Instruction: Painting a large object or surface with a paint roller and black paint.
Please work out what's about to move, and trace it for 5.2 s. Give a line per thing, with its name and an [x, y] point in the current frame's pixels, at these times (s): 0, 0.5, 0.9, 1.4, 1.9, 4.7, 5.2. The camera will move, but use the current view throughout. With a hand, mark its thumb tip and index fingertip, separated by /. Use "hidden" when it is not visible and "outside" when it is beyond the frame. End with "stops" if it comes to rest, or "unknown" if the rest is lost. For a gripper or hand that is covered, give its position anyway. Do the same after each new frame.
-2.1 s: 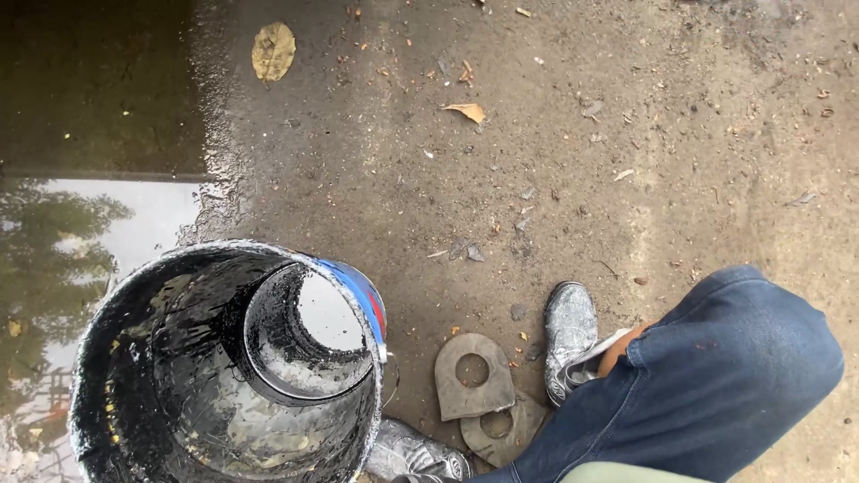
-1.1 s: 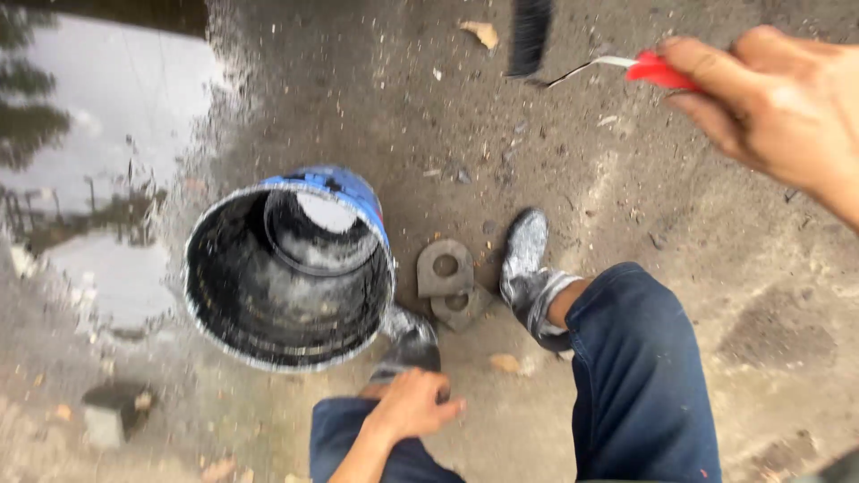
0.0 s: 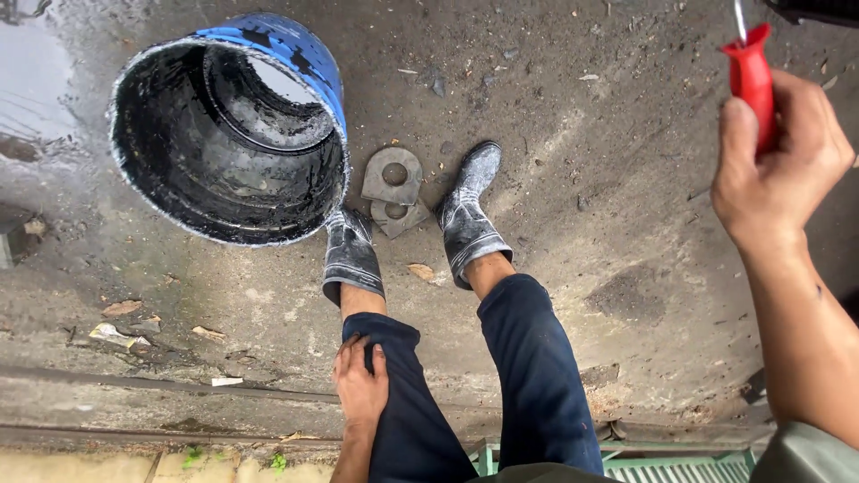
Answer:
paint roller with red handle: [742, 40] [521, 2] [564, 53] outside hidden hidden [594, 108]
left hand: [377, 347]/[368, 336] [376, 344]/[365, 335] [367, 341]/[357, 333] [357, 341]/[348, 333] [341, 343]/[334, 337] stops
right hand: [737, 112]/[747, 91] [506, 3]/[529, 12] [587, 111]/[607, 86] [533, 35]/[548, 2] outside unknown

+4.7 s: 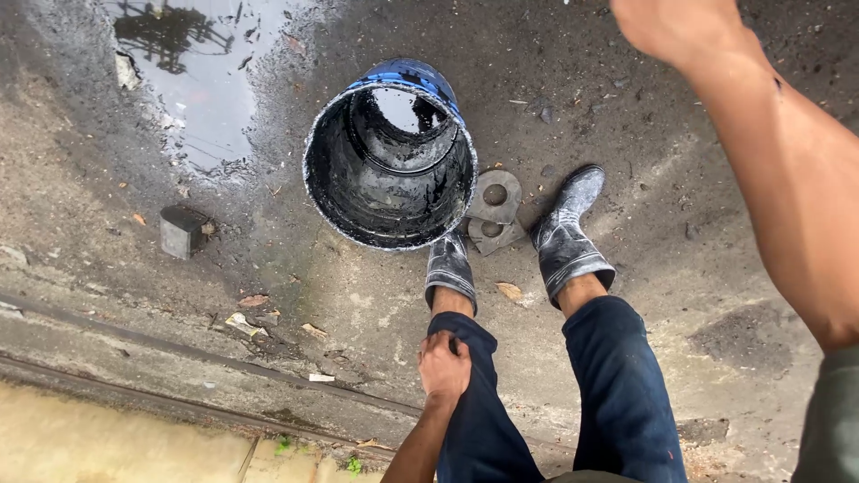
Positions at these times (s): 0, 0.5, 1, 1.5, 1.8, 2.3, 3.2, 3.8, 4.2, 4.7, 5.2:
paint roller with red handle: hidden [741, 124] [549, 193] [456, 244] [422, 245] [436, 246] [398, 157] [384, 208] [381, 215] [362, 226] [327, 203]
left hand: [458, 341]/[450, 336] [455, 341]/[449, 336] [440, 342]/[435, 337] [382, 338]/[382, 335] [345, 379]/[350, 374] [322, 390]/[330, 384] [84, 332]/[103, 326] [51, 298]/[67, 285] [8, 313]/outside outside outside

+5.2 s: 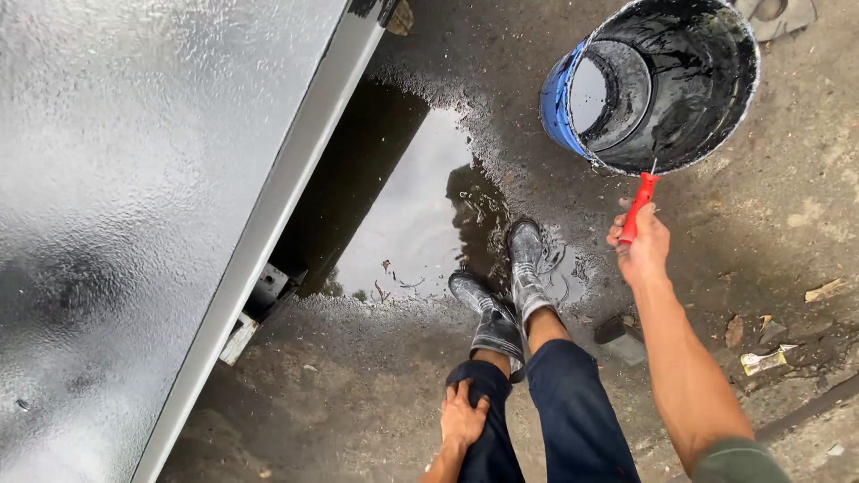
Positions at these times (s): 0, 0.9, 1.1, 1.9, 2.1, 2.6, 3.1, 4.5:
paint roller with red handle: [652, 169] [278, 309] [285, 269] [343, 158] [281, 264] [332, 185] hidden hidden
left hand: [485, 398]/[469, 377] [385, 425]/[371, 411] [377, 419]/[365, 406] [374, 404]/[359, 401] [375, 411]/[363, 403] [375, 405]/[362, 400] [386, 413]/[370, 409] [377, 416]/[364, 410]
right hand: [651, 199]/[624, 204] [291, 355]/[290, 329] [282, 319]/[290, 290] [333, 173]/[341, 161] [278, 307]/[288, 279] [328, 215]/[336, 190] unknown

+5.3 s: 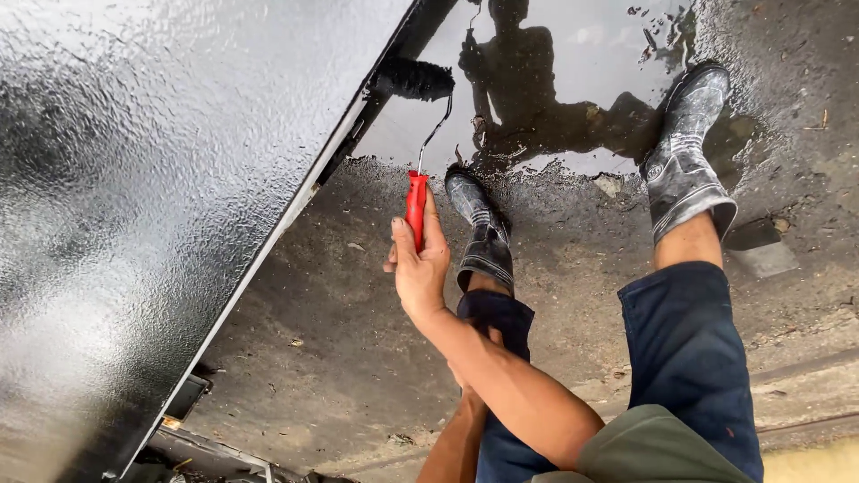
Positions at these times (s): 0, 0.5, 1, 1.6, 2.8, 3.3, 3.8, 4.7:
paint roller with red handle: [423, 150] outside [518, 8] [430, 79] hidden [382, 209] outside outside
left hand: [492, 333]/[466, 324] [495, 325]/[472, 316] [503, 324]/[480, 316] [500, 336]/[479, 327] [499, 327]/[476, 317] [491, 320]/[468, 310] [539, 196]/[524, 184] [553, 211]/[527, 207]
right hand: [397, 220]/[425, 183] outside outside [420, 156]/[429, 111] outside [429, 275]/[418, 231] [641, 4]/outside outside

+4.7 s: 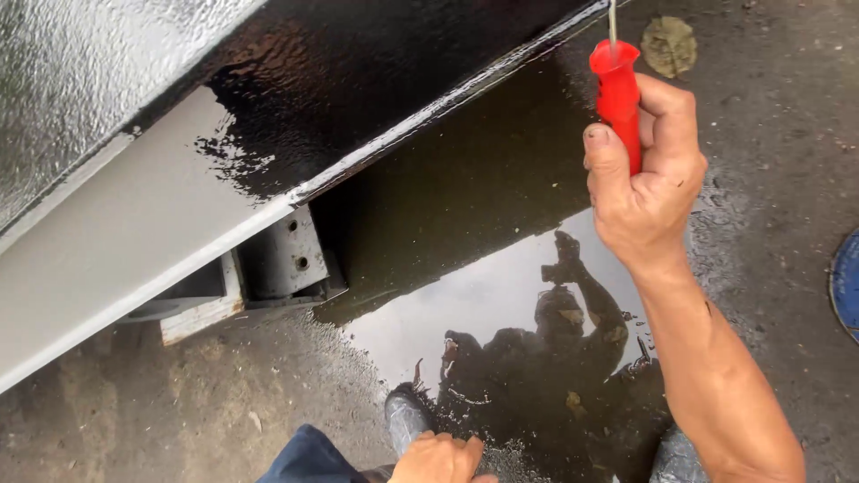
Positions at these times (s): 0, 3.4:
paint roller with red handle: [613, 54] outside
right hand: [598, 122]/[624, 95] outside

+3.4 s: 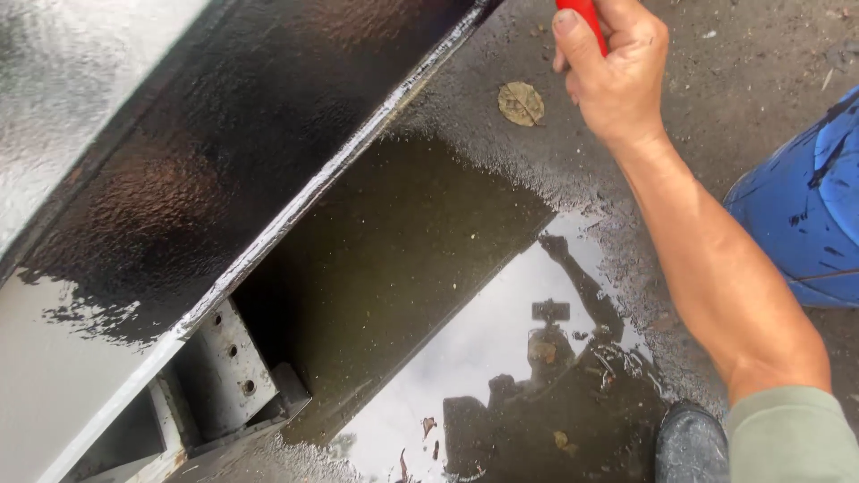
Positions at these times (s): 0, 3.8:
paint roller with red handle: [577, 13] [416, 226]
right hand: [566, 12]/[561, 6] [440, 283]/[433, 240]

